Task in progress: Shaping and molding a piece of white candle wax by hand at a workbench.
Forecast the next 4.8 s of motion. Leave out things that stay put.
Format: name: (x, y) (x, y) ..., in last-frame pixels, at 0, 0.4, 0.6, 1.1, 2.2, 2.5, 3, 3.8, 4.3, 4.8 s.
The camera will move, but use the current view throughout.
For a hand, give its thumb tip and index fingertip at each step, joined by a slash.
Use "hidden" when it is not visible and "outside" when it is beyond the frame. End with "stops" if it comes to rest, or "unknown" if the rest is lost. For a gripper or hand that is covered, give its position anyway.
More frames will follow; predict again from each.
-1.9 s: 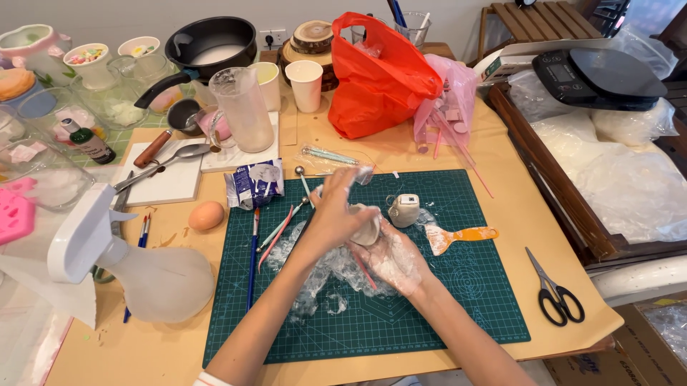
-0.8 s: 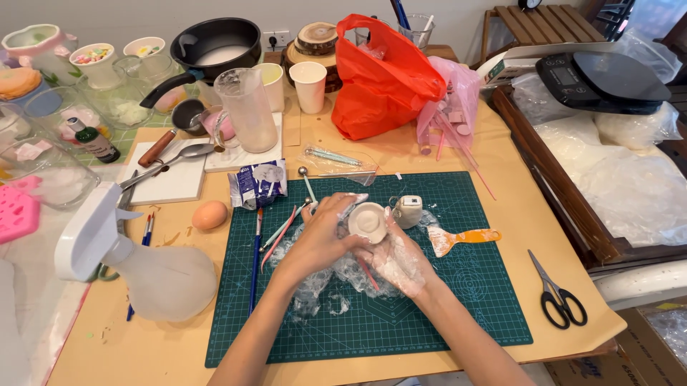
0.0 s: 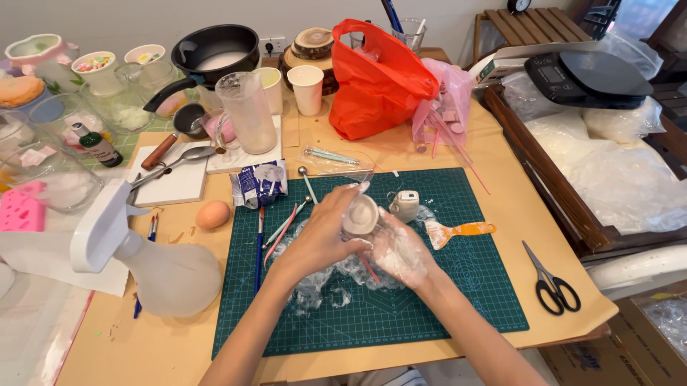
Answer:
small round white molded dish: (361, 216) (368, 213) (369, 209) (360, 175) (386, 208) (381, 227) (435, 199) (432, 187) (438, 181) (437, 183)
left hand: (369, 250)/(363, 184) (367, 242)/(371, 188) (369, 234)/(369, 184) (354, 178)/(352, 155) (362, 196)/(347, 164) (378, 215)/(367, 176) (376, 183)/(369, 154) (352, 188)/(354, 171) (338, 189)/(338, 169) (342, 193)/(341, 174)
right hand: (382, 210)/(359, 206) (387, 208)/(364, 205) (388, 205)/(371, 201) (395, 180)/(358, 182) (409, 204)/(391, 200) (402, 220)/(381, 215) (467, 185)/(432, 186) (422, 163)/(428, 180) (426, 203)/(443, 161) (426, 201)/(438, 168)

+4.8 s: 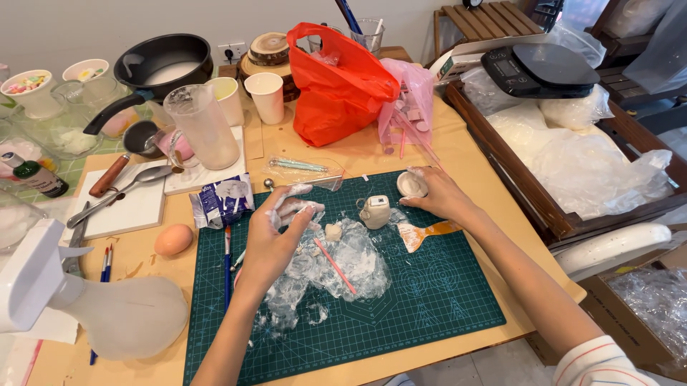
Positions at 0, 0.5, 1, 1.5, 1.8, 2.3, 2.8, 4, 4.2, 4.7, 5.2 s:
off-white molded jar-shaped block: (375, 213) (375, 213) (375, 213) (382, 212) (381, 208) (387, 192) (379, 191) (392, 196) (393, 197) (391, 197) (382, 199)
small white cube with key ring: (378, 202) (378, 202) (378, 202) (384, 200) (382, 199) hidden hidden hidden hidden hidden (399, 191)
left hand: (312, 208)/(310, 187) (317, 208)/(315, 186) (327, 206)/(319, 183) (374, 214)/(366, 178) (372, 210)/(364, 177) (359, 201)/(352, 177) (389, 214)/(369, 182) (392, 223)/(382, 191) (391, 223)/(381, 191) (386, 224)/(380, 194) (389, 223)/(369, 194)
right hand: (402, 204)/(412, 169) (424, 179)/(422, 177) (427, 172)/(427, 167) (384, 217)/(386, 190) (380, 221)/(386, 182) (395, 195)/(391, 183) (402, 202)/(389, 190) (406, 204)/(395, 196) (406, 203)/(392, 197) (404, 203)/(389, 195) (394, 214)/(391, 186)

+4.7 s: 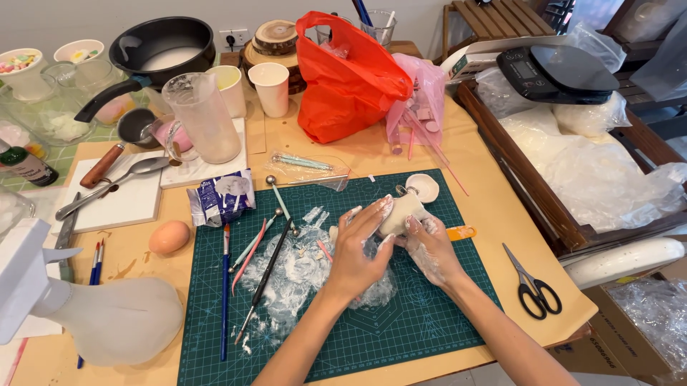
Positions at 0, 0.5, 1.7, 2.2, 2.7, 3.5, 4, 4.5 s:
off-white molded jar-shaped block: (401, 216) (391, 216) (375, 224) (375, 224) (373, 224) (376, 225) (379, 222) (382, 222)
small white cube with key ring: hidden (406, 205) (378, 212) (379, 212) (376, 213) (377, 214) hidden hidden
left hand: (392, 240)/(387, 208) (395, 238)/(375, 207) (361, 214)/(356, 189) (362, 213)/(363, 188) (358, 212)/(361, 196) (363, 219)/(368, 201) (372, 222)/(377, 204) (370, 215)/(374, 206)
right hand: (411, 217)/(395, 206) (400, 228)/(397, 198) (372, 235)/(375, 205) (372, 234)/(374, 206) stops

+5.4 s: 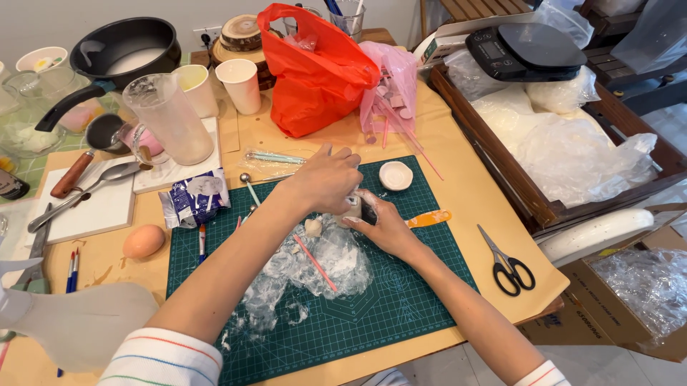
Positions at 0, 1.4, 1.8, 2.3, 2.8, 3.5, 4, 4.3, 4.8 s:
small white cube with key ring: (351, 199) hidden hidden (347, 202) (345, 203) (338, 183) (295, 184) hidden hidden
left hand: (339, 205)/(342, 191) (339, 217)/(342, 196) (340, 217)/(342, 194) (332, 207)/(326, 192) (325, 211)/(331, 199) (323, 184)/(324, 180) (291, 186)/(284, 173) (334, 202)/(318, 204) (339, 202)/(325, 203)

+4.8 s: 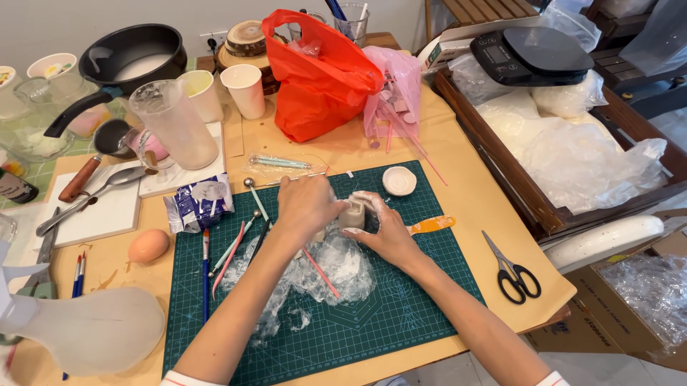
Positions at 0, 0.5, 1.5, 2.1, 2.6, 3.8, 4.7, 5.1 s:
off-white molded jar-shaped block: (352, 214) (349, 217) (352, 221) (353, 223) stops
translucent spray bottle with white trigger: (83, 317) (83, 317) (83, 317) (83, 317) (83, 317) (80, 337) (166, 323) (158, 321)
left hand: (343, 206)/(329, 207) (349, 199)/(348, 190) (343, 241)/(338, 219) (347, 245)/(341, 220) (341, 240)/(339, 222) (59, 296)/outside (250, 312)/(265, 291) (232, 296)/(247, 268)
right hand: (342, 234)/(354, 195) (344, 236)/(352, 205) (354, 246)/(357, 197) (362, 238)/(363, 207) (360, 240)/(364, 204) (347, 239)/(356, 202) (316, 289)/(295, 273) (317, 281)/(293, 269)

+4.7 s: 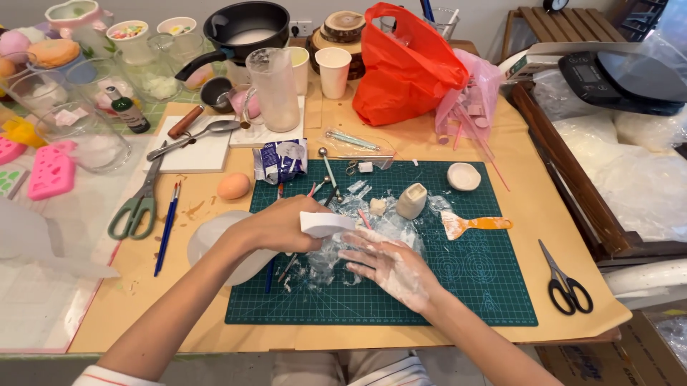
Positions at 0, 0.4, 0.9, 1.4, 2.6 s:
translucent spray bottle with white trigger: (245, 242) (237, 241) (178, 237) stops
left hand: (317, 247)/(330, 234) (303, 231)/(317, 212) (178, 221)/(127, 193) unknown
right hand: (373, 243)/(353, 229) (374, 237)/(351, 226) (433, 204)/(431, 185) (418, 204)/(417, 179) (425, 184)/(418, 171)

